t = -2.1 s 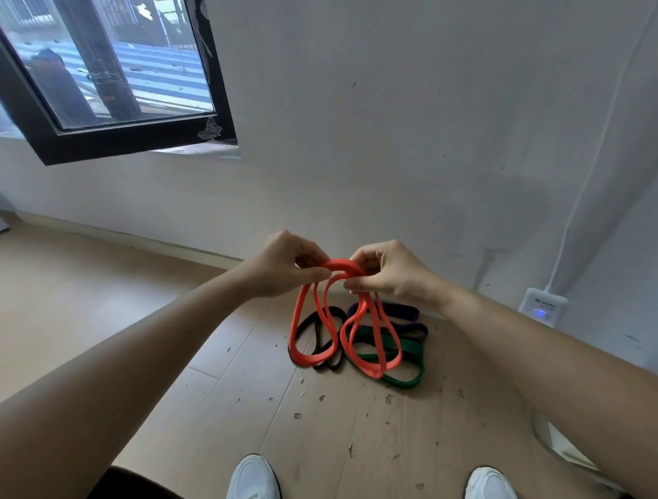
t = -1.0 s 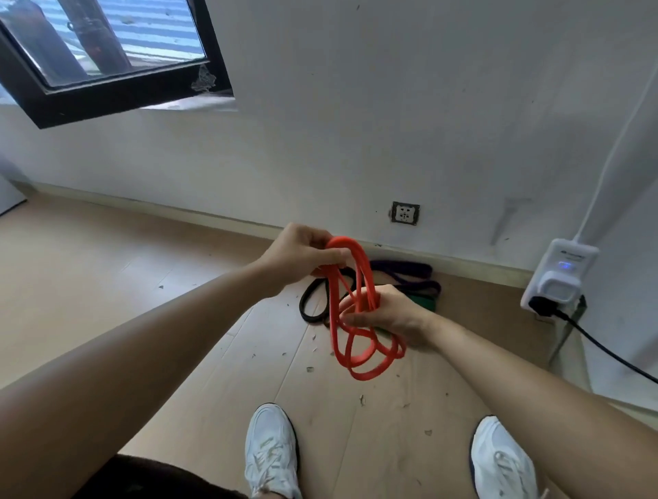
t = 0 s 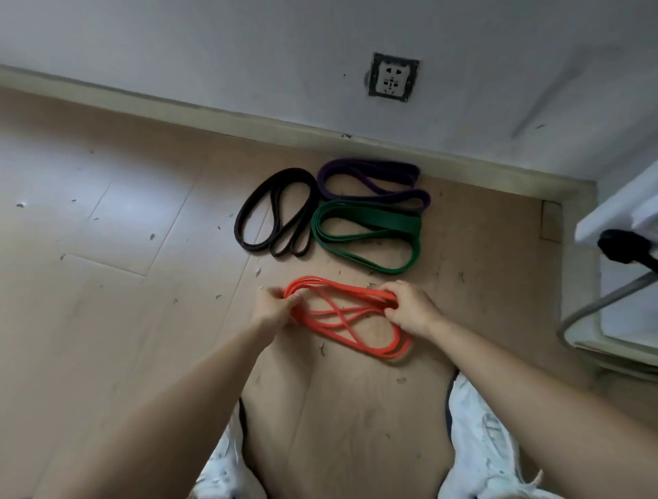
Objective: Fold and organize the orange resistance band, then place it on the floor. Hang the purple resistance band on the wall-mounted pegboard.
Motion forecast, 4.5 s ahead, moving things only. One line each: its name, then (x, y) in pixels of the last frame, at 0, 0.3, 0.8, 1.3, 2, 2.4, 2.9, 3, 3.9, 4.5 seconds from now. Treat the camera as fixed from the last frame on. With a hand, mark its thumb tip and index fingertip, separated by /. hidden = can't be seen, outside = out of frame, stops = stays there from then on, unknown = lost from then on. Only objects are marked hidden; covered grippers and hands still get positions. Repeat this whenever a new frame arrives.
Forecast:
orange resistance band: (347, 316) (354, 313) (353, 313) (344, 310) (353, 303) stops
purple resistance band: (372, 183) (372, 183) (372, 183) (372, 183) (372, 183) (369, 180) (372, 163) (384, 155) outside hidden
left hand: (301, 297)/(296, 305) (307, 306)/(298, 294) (333, 351)/(340, 325) (323, 355)/(337, 346) (330, 222)/(333, 217) (333, 176)/(325, 167) (347, 139)/(341, 139) (364, 129)/(357, 124) outside unknown
right hand: (388, 314)/(376, 295) (395, 320)/(406, 281) (405, 343)/(415, 339) (401, 320)/(402, 311) (413, 208)/(415, 210) (395, 181)/(408, 167) (376, 162)/(386, 123) (376, 147)/(380, 106) unknown

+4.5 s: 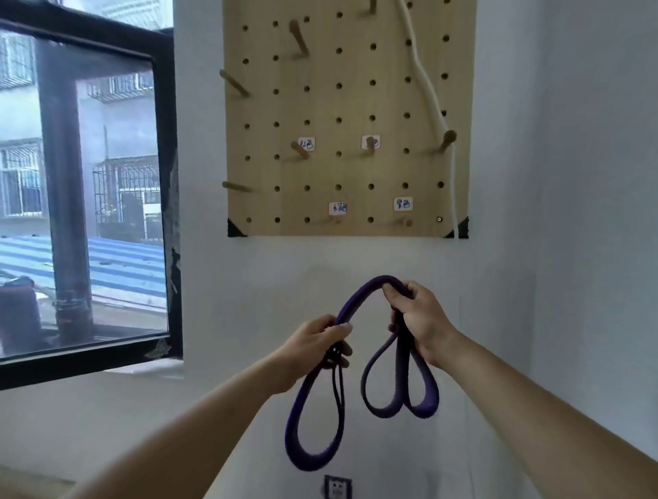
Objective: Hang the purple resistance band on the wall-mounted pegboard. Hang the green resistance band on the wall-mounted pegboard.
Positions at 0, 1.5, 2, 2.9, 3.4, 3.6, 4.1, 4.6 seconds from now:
purple resistance band: (365, 365) (412, 260) (405, 264) (412, 258) stops
left hand: (349, 326)/(350, 333) (396, 210)/(391, 209) (386, 239)/(390, 239) outside outside outside outside outside
right hand: (383, 285)/(386, 296) (426, 216)/(423, 220) (412, 243)/(415, 248) outside/(347, 483) outside outside outside outside

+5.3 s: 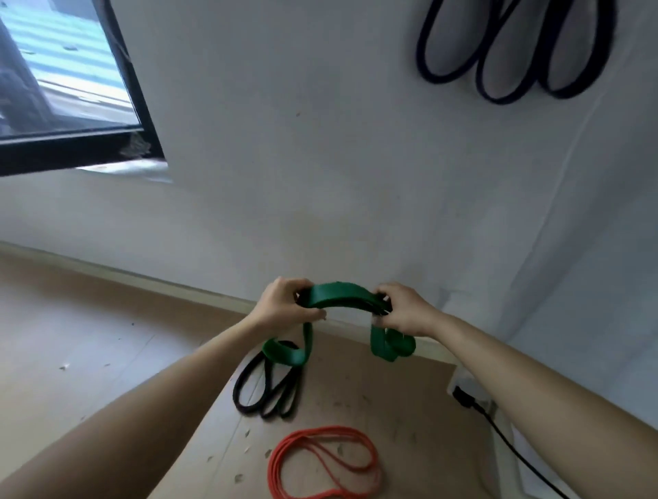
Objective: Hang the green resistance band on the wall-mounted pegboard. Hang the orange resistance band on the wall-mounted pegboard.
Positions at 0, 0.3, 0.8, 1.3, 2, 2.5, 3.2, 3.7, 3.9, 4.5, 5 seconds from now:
green resistance band: (341, 312) (340, 305) (347, 250) (328, 234) (350, 102) outside (381, 1) stops
left hand: (323, 314)/(319, 304) (337, 275)/(336, 260) (325, 190)/(333, 173) (318, 151)/(325, 138) outside outside outside (332, 25)/(337, 8) (311, 154)/(318, 147) (294, 365)/(298, 363) (282, 451)/(282, 441)
right hand: (371, 321)/(370, 307) (366, 309)/(361, 283) (401, 261)/(385, 241) (391, 251)/(378, 227) outside outside outside (419, 30)/(428, 8) (383, 147)/(387, 151) (327, 361)/(330, 362) (348, 446)/(351, 435)

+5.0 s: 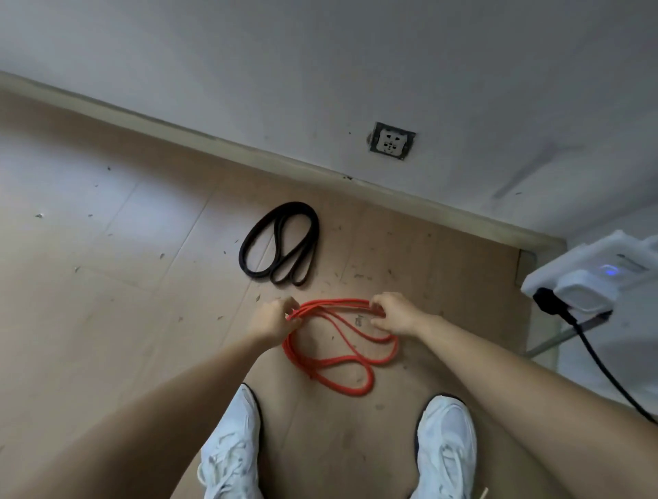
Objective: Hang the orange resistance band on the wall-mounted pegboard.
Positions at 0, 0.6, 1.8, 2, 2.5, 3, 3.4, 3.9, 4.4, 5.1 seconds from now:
orange resistance band: (341, 343) (341, 340) (407, 293) (395, 309) (363, 269) hidden hidden hidden hidden hidden
left hand: (297, 323)/(296, 312) (298, 321)/(295, 322) (378, 222)/(378, 212) (385, 227)/(389, 215) (387, 134)/(384, 111) unknown
right hand: (370, 324)/(373, 313) (377, 330)/(377, 304) (419, 259)/(400, 241) (433, 252)/(411, 238) (375, 205)/(359, 165) unknown

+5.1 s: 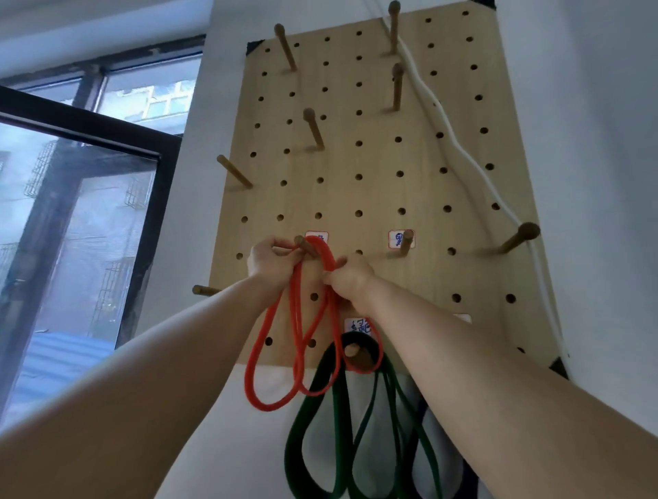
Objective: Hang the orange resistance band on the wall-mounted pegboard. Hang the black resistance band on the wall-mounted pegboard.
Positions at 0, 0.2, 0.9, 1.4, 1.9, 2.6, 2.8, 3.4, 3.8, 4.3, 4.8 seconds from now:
left hand: (301, 252)/(295, 247) (293, 275)/(301, 251) (252, 436)/(263, 421) outside unknown
right hand: (322, 273)/(327, 270) (312, 298)/(317, 292) (321, 430)/(326, 411) outside unknown

